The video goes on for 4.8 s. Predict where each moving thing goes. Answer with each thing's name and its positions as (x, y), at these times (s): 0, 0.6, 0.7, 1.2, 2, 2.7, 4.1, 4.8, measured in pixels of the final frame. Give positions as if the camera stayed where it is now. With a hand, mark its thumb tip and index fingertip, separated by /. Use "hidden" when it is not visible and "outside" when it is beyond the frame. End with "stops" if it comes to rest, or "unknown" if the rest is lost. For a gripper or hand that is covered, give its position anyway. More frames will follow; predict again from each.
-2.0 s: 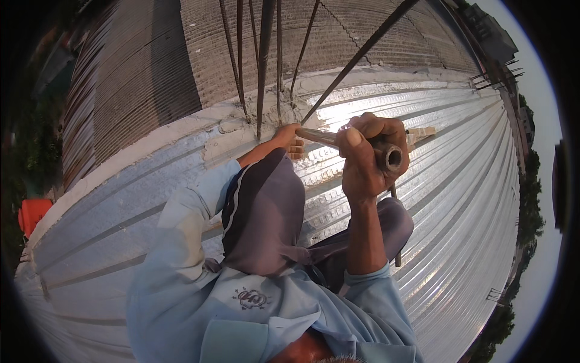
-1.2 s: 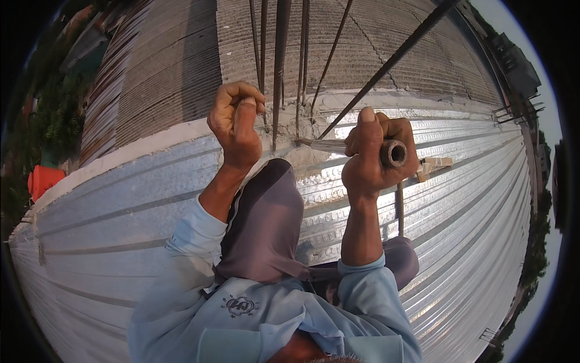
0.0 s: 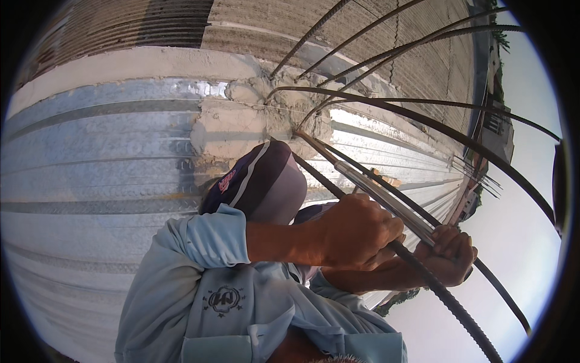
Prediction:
metal pipe rebar bending tool: (372, 189) (380, 171) (381, 173) (376, 183) (367, 197) (356, 191) (302, 215) (314, 223)
left hand: (384, 251)/(384, 240) (388, 259)/(386, 244) (390, 257)/(388, 240) (401, 218)/(382, 212) (399, 202)/(377, 201) (409, 192)/(365, 197) (320, 256)/(325, 252) (301, 321)/(300, 314)
right hand: (469, 237)/(455, 257) (484, 192)/(477, 207) (484, 191)/(477, 207) (475, 202)/(466, 211) (433, 256)/(419, 255) (450, 247)/(437, 243) (313, 265)/(309, 258) (331, 293)/(325, 293)

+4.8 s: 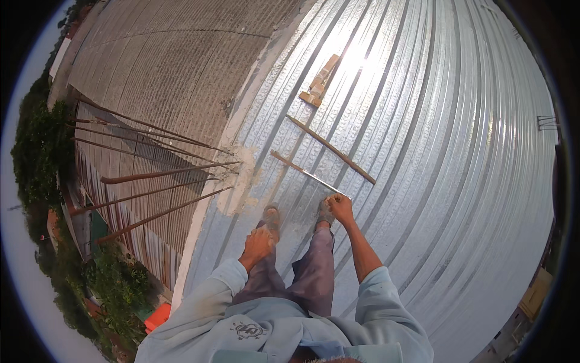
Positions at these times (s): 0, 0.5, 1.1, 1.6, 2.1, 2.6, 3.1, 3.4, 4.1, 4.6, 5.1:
left hand: (270, 239)/(267, 235) (270, 195)/(269, 195) (437, 183)/(431, 181) (397, 117)/(391, 116) (485, 56)/(482, 56) (479, 56)/(476, 57) (482, 1)/(479, 2) (480, 10)/(479, 10) unknown
right hand: (330, 198)/(331, 202) (386, 298)/(384, 298) (479, 250)/(477, 249) (518, 198)/(516, 199) (513, 164)/(512, 166) (523, 67)/(522, 69) (520, 75)/(520, 75) (513, 46)/(513, 47) unknown

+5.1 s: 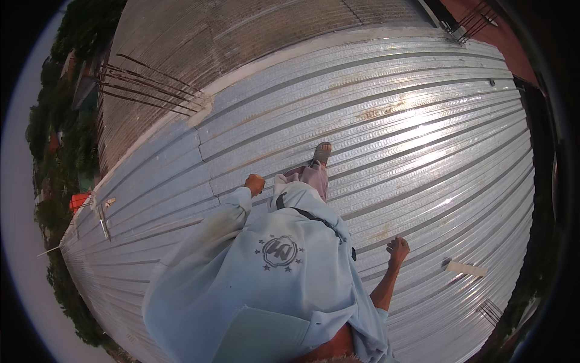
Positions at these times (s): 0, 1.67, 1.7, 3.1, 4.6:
left hand: (263, 184)/(261, 185) (499, 94)/(497, 95) (501, 98)/(499, 99) (532, 118)/(530, 119) (545, 115)/(545, 114)
right hand: (396, 237)/(394, 238) (480, 188)/(478, 187) (481, 186)/(480, 186) (529, 175)/(529, 176) (545, 150)/(545, 150)

